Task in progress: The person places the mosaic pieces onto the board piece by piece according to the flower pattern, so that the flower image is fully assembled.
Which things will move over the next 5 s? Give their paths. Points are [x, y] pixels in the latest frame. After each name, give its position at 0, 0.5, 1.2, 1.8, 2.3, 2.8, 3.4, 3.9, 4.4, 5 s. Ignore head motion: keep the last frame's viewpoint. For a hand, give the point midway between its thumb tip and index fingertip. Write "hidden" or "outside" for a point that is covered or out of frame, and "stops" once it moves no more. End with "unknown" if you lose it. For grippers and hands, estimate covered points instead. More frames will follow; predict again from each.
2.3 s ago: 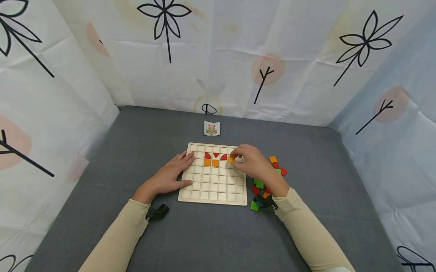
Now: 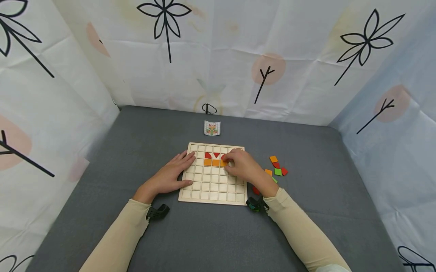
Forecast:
right hand: [223, 166] [229, 163] [245, 155] [255, 152] [261, 149] [267, 149] [271, 151] [273, 154] [275, 158] [274, 160]

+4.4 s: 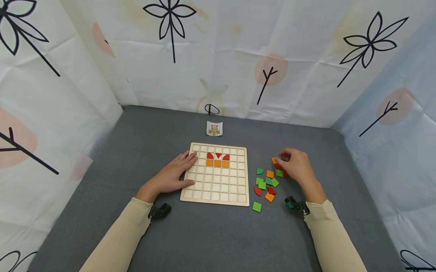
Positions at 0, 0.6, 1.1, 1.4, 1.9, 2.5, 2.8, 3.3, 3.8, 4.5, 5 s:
orange square tile: [275, 160] [275, 160] [274, 160] [273, 159] [272, 158] [267, 158] [264, 159] [258, 159] [253, 160] [239, 164] [233, 164]
right hand: [278, 159] [276, 161] [275, 162] [274, 161] [272, 160] [268, 160] [265, 161] [259, 162] [252, 163] [239, 167] [233, 167]

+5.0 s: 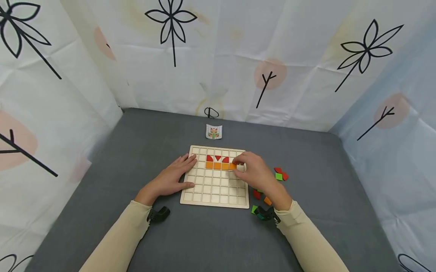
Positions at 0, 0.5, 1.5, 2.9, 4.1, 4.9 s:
orange square tile: [232, 166] [226, 168] [219, 172] stops
right hand: [233, 170] [226, 171] [217, 173] [217, 174] [232, 168] [251, 165]

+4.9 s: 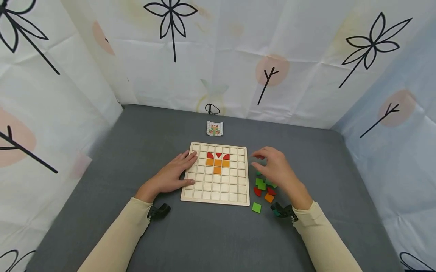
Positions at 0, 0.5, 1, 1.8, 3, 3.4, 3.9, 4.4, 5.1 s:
right hand: [252, 163] [260, 162] [262, 166] [259, 172] [258, 174] [257, 174] [256, 174] [256, 172] [250, 170]

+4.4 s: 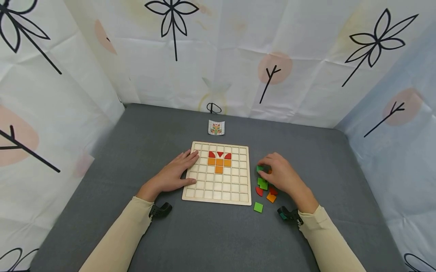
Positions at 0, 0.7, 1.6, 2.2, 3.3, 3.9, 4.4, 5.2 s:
dark green quarter-circle tile: [260, 168] [254, 166] [246, 165] [241, 165] [230, 168] [228, 170] stops
right hand: [258, 171] [252, 169] [244, 168] [239, 169] [228, 171] stops

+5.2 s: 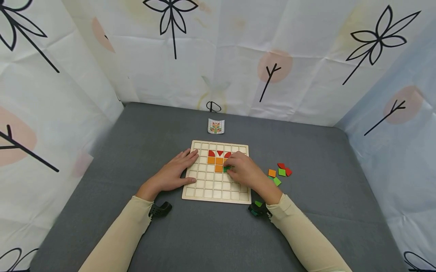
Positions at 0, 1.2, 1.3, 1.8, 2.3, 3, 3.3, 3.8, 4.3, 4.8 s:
dark green quarter-circle tile: hidden [271, 180] [271, 180] [271, 180] [271, 180] [271, 180] [271, 179] [269, 177] [261, 176] [255, 176]
right hand: [225, 171] [252, 161] [256, 160] [274, 160] [276, 169] [269, 181] [268, 182] [266, 179] [260, 177] [255, 179]

